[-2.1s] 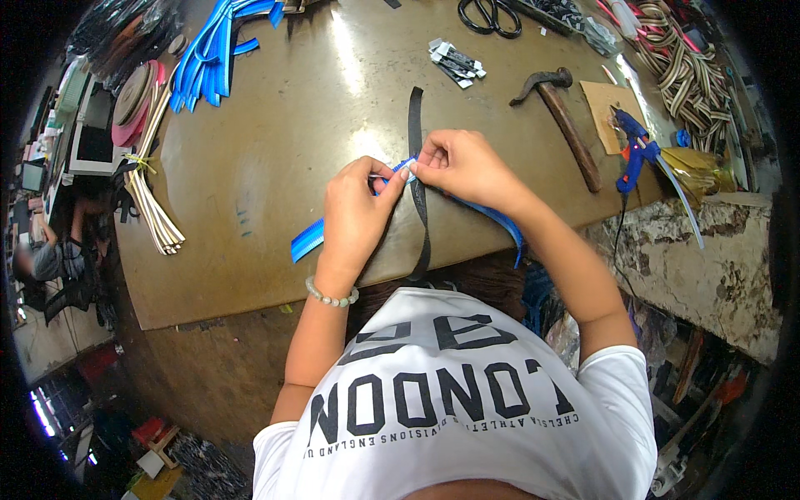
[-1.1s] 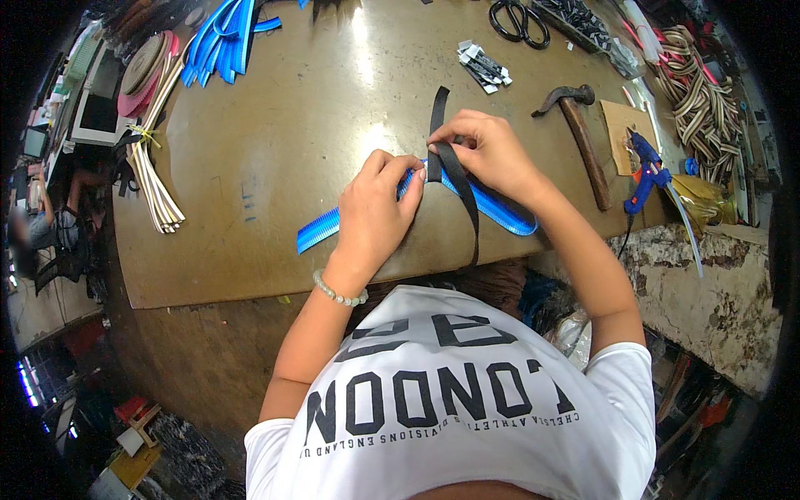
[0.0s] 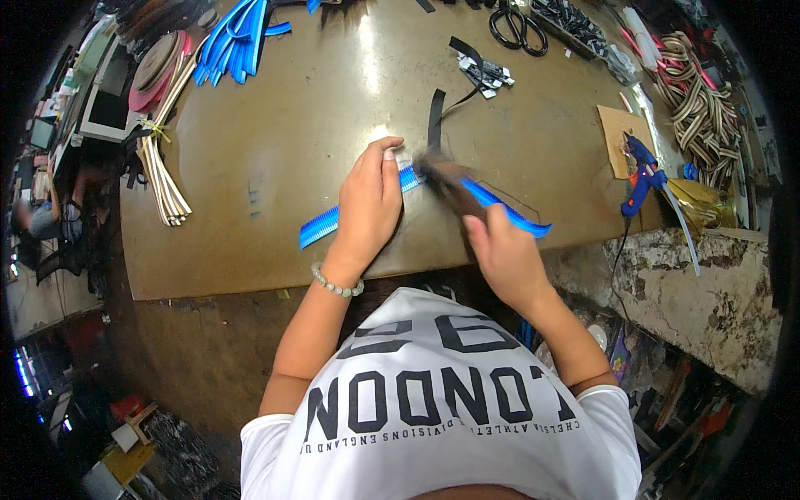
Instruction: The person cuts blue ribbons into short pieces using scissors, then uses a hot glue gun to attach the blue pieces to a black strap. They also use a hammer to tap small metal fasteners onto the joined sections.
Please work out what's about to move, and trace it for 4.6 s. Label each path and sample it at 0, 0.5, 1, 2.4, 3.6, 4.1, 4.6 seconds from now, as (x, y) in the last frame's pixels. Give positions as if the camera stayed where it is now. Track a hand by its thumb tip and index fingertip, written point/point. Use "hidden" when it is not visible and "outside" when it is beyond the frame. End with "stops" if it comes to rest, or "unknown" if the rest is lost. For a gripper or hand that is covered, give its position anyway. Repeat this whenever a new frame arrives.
blue V-shaped ribbon: (411, 176) (480, 164) (247, 188) (237, 160) stops
black strap: (435, 122) (472, 133) (229, 181) (214, 153) stops
black strap: hidden hidden hidden (423, 118) (424, 168) (422, 165) (424, 159)
wooden-handled hammer: (460, 196) (611, 163) (603, 171) (561, 118) stops
blue hot glue gun: (645, 170) (645, 170) (645, 170) (645, 170) (647, 167) (563, 119) (480, 148)
left hand: (394, 156)/(396, 143) (460, 168)/(446, 155) (228, 193)/(217, 197) (412, 186)/(404, 203) (422, 238)/(422, 189) (421, 241)/(420, 193) (422, 246)/(421, 196)
right hand: (474, 215)/(491, 216) (613, 173)/(594, 186) (618, 173)/(597, 184) (439, 172)/(412, 182) (647, 181)/(661, 189) (570, 142)/(579, 111) (487, 169)/(490, 133)

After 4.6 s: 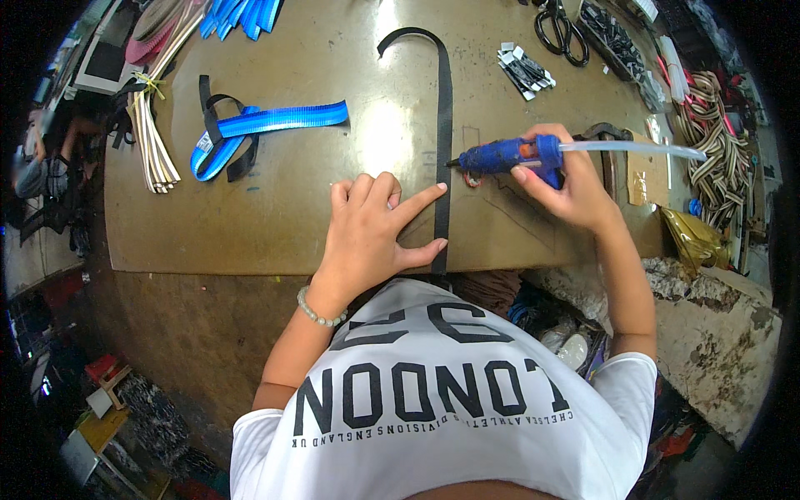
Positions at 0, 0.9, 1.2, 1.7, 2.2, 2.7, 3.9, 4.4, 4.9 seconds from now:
blue V-shaped ribbon: hidden hidden hidden outside (618, 113) (443, 153) stops
black strap: (445, 150) (444, 129) stops
blue hot glue gun: (519, 156) (658, 192) (658, 192) (658, 192) (658, 192) (658, 192) (658, 192) (662, 191) (531, 144)
left hand: (432, 243)/(440, 191) (340, 58)/(329, 65) outside outside unknown
right hand: (515, 175)/(524, 138) (645, 218)/(639, 245) (607, 239)/(598, 265) (616, 259)/(613, 256) unknown

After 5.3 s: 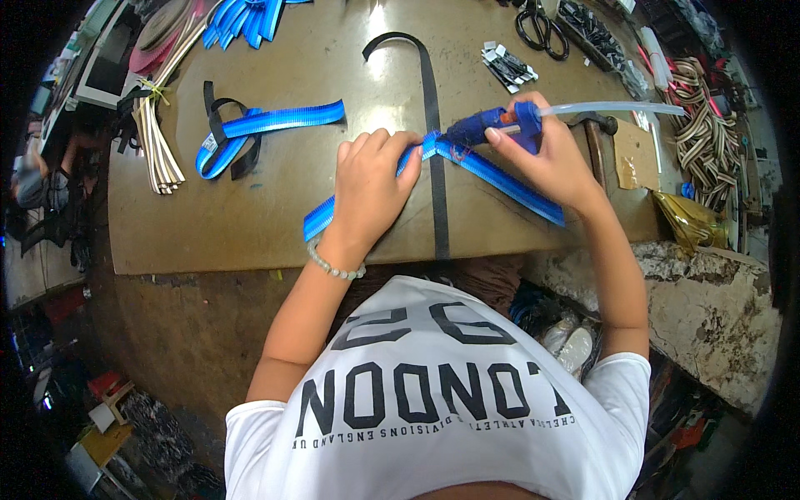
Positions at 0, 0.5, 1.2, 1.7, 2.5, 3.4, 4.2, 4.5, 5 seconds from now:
blue V-shaped ribbon: (434, 142) (432, 146) (435, 151) (435, 150) (436, 151) (448, 157) (448, 156) (437, 157) (443, 154)
black strap: (432, 122) (432, 122) (432, 122) (432, 122) (432, 122) (440, 145) (434, 123) stops
blue hot glue gun: (500, 125) (614, 137) (635, 166) (646, 183) stops
small fabric label: hidden hidden (566, 18) (551, 39) (422, 149) stops
left hand: (418, 154)/(416, 146) (415, 157)/(413, 147) (416, 161)/(415, 154) (418, 156)/(415, 149) (421, 154)/(403, 157) (424, 158)/(423, 141) (438, 162)/(433, 134) (416, 155)/(418, 134) (417, 157)/(417, 143)
right hand: (489, 138)/(507, 112) (617, 143)/(617, 147) (573, 24)/(568, 15) (563, 48)/(555, 36) (460, 165)/(457, 151) (441, 131)/(450, 129) (464, 114)/(473, 113) (464, 197)/(443, 161) (542, 148)/(541, 130)

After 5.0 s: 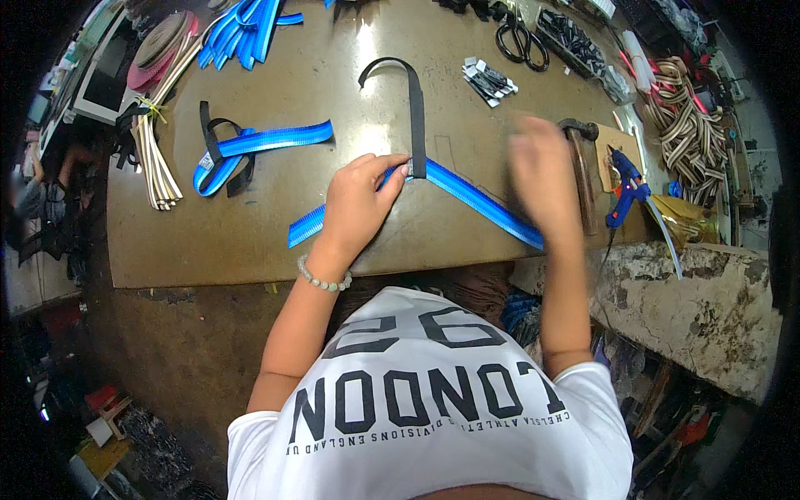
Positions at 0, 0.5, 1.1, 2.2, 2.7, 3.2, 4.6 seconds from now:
blue V-shaped ribbon: (428, 169) (407, 169) (429, 159) (441, 186) (420, 176) (435, 175) (424, 165)
black strap: (418, 137) (416, 117) (415, 122) (432, 136) (428, 171) (426, 178) (424, 199)
wooden-handled hammer: (582, 169) (443, 185) (585, 163) (582, 177) stops
blue hot glue gun: (629, 184) (629, 184) (629, 184) (629, 184) (629, 184) (629, 184) (488, 155)
left hand: (403, 172)/(403, 159) (377, 149)/(375, 125) (404, 186)/(388, 167) (416, 183)/(404, 185) (412, 175)/(405, 166) (412, 181)/(422, 162) (405, 187)/(409, 174)
right hand: (524, 158)/(522, 141) (446, 209)/(459, 202) (582, 175)/(584, 183) (422, 151)/(410, 152) (428, 165)/(420, 140) (435, 216)/(420, 198) (478, 169)/(500, 142)

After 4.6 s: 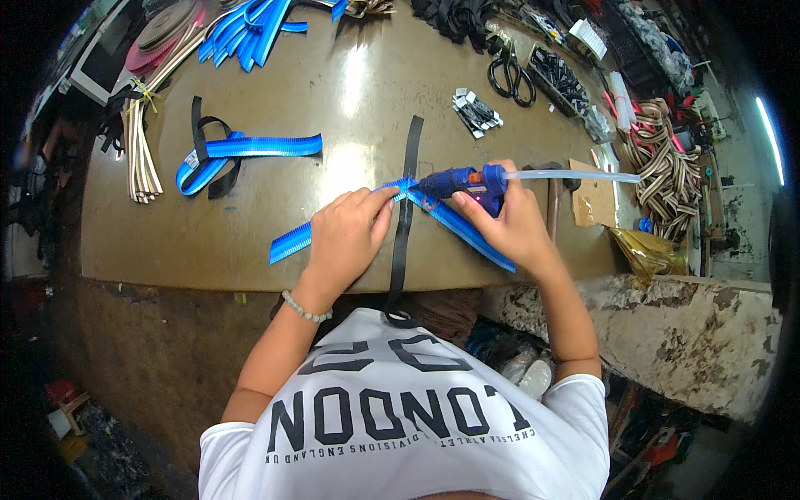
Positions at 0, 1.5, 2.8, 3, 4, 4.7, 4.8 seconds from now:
black strap: (404, 222) (433, 241) stops
blue hot glue gun: (472, 185) (608, 215) stops
small fabric label: hidden (516, 127) (400, 186) (374, 201) (415, 207) (431, 217) (431, 221)
left hand: (385, 208)/(390, 196) (279, 188)/(295, 165) (145, 228)/(162, 170) (351, 171)/(393, 149) (399, 210)/(408, 188) (422, 229)/(425, 179) (425, 231)/(431, 175)
right hand: (459, 198)/(482, 173) (517, 119)/(511, 113) (664, 471)/(697, 470) (416, 234)/(423, 212) (422, 218)/(435, 194) (444, 234)/(440, 204) (444, 234)/(441, 204)

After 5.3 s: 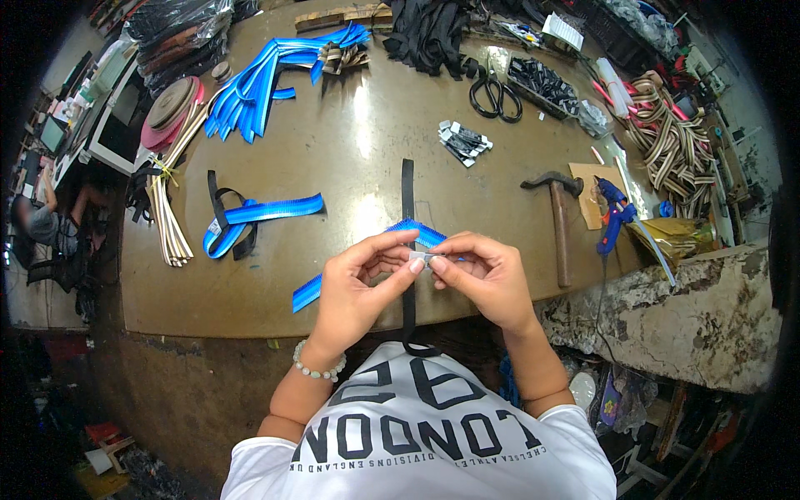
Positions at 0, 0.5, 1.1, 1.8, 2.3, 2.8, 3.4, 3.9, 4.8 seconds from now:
blue V-shaped ribbon: (409, 227) (409, 227) (409, 227) (412, 228) (409, 229) (412, 232) (416, 232) (399, 258) (400, 256)
black strap: (409, 290) (409, 290) (409, 290) (409, 290) (409, 290) (424, 244) (405, 207) (397, 199) (396, 205)
wooden-handled hammer: (560, 222) (560, 222) (560, 222) (560, 222) (560, 222) (560, 222) (560, 222) (557, 217) (545, 211)
small fabric label: (421, 259) (420, 257) (417, 263) (411, 234) (408, 232) (415, 233) (423, 235) (411, 260) (399, 253)
left hand: (415, 269)/(410, 229) (407, 254)/(416, 257) (410, 263)/(408, 266) (403, 226)/(384, 232) (394, 255)/(390, 234) (401, 234)/(391, 230) (408, 236)/(398, 227) (384, 254)/(388, 235) (405, 258)/(386, 244)
right hand: (437, 264)/(429, 251) (445, 277)/(437, 255) (428, 269)/(422, 261) (419, 235)/(429, 244) (416, 233)/(427, 242) (419, 238)/(429, 238) (414, 198)/(405, 194) (549, 214)/(562, 206) (538, 208)/(550, 206)

